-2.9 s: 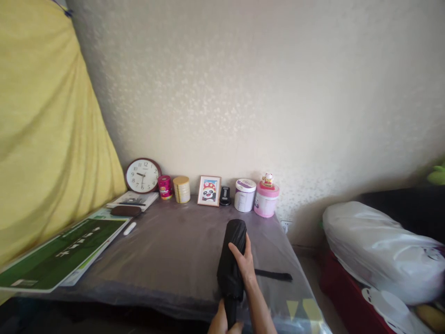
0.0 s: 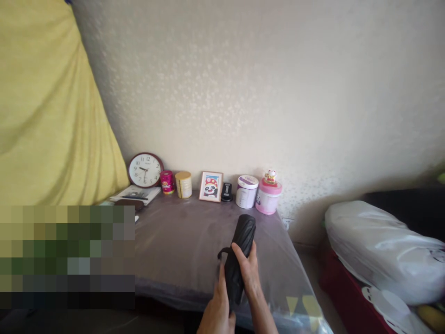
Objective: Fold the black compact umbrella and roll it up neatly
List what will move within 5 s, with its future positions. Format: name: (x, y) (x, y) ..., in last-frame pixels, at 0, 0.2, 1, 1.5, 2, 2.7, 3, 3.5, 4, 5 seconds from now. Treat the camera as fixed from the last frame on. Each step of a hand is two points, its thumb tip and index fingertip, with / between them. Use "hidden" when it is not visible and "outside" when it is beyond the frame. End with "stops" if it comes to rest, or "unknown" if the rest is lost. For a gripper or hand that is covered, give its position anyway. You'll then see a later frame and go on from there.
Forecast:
left hand: (237, 315)/(224, 266) (242, 309)/(229, 268) (225, 306)/(225, 260) (231, 282)/(221, 249) (225, 281)/(224, 259) (225, 285)/(230, 260) (226, 284)/(223, 256) (225, 287)/(231, 262) (225, 289)/(226, 263) (217, 304)/(222, 263)
right hand: (236, 244)/(246, 235) (242, 243)/(242, 240) (236, 244)/(241, 240) (237, 246)/(239, 242) (232, 254)/(229, 247) (237, 255)/(236, 257) (235, 254)/(235, 256) (233, 252)/(234, 255) (230, 256)/(229, 251) (246, 248)/(242, 245)

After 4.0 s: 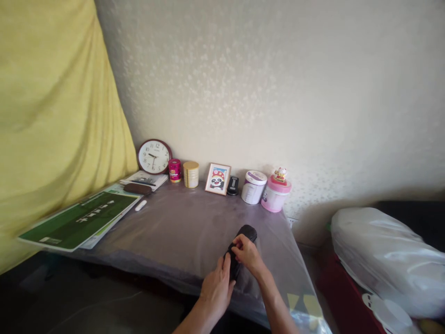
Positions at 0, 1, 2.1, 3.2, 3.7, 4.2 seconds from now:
black compact umbrella: (236, 254) (236, 256) (240, 256) (232, 254) (230, 254) (224, 249)
left hand: (228, 280)/(230, 255) (219, 293)/(226, 255) (225, 284)/(233, 251) (214, 273)/(216, 249) (208, 280)/(212, 248) (195, 275)/(201, 243)
right hand: (234, 249)/(233, 244) (251, 243)/(247, 240) (263, 261)/(257, 259) (269, 267)/(261, 264) (268, 269)/(262, 267) (269, 269)/(262, 268)

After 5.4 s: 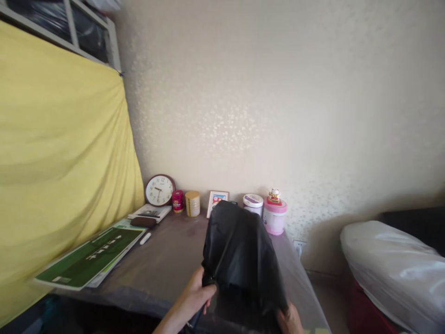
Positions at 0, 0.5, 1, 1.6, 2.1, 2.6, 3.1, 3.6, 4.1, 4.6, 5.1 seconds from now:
black compact umbrella: (238, 258) (229, 263) (236, 274) (253, 290) (251, 291) (250, 293) (249, 291) (250, 294) (253, 291) (252, 291) (248, 288)
left hand: (217, 284)/(217, 272) (212, 300)/(210, 302) (224, 315)/(227, 285) (227, 323)/(228, 281) (222, 329)/(229, 286) outside/(235, 298) (237, 333)/(240, 288) (230, 332)/(240, 288) outside/(238, 288) outside/(238, 287) outside/(236, 291)

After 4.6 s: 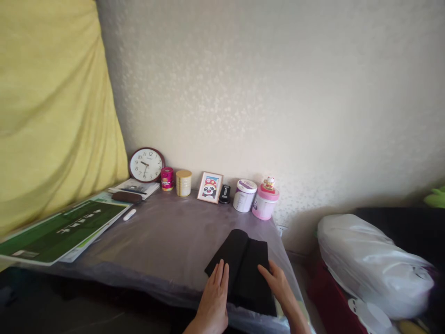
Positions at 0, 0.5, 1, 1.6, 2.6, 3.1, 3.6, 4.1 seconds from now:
left hand: (215, 312)/(227, 266) (218, 311)/(225, 269) (214, 302)/(214, 269) (218, 307)/(225, 267) (218, 305)/(226, 264) (218, 305)/(226, 264) (217, 304)/(224, 264) (219, 300)/(219, 269)
right hand: (258, 264)/(257, 264) (230, 243)/(231, 245) (225, 244)/(222, 247) (222, 257)/(215, 257) (264, 241)/(261, 241) (259, 260)/(258, 260) (233, 241)/(233, 239) (228, 245)/(230, 239)

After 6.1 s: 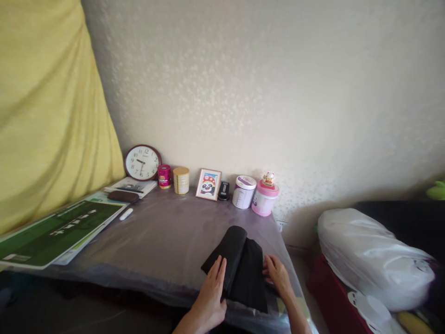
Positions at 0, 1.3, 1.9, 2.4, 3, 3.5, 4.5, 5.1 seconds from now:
black compact umbrella: (236, 264) (235, 263) (230, 262) (232, 263) (230, 264) (231, 261) (231, 259) (227, 259)

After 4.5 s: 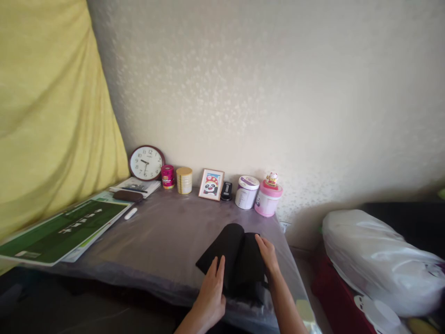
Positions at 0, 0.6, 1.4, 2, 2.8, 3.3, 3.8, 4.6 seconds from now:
left hand: (217, 300)/(222, 258) (218, 300)/(224, 261) (223, 300)/(228, 259) (216, 309)/(222, 258) (212, 285)/(217, 249) (211, 286)/(215, 253) (213, 295)/(214, 255) (213, 301)/(220, 259)
right hand: (256, 234)/(253, 245) (231, 226)/(231, 226) (218, 242)/(213, 244) (230, 224)/(227, 224) (267, 252)/(263, 250) unknown

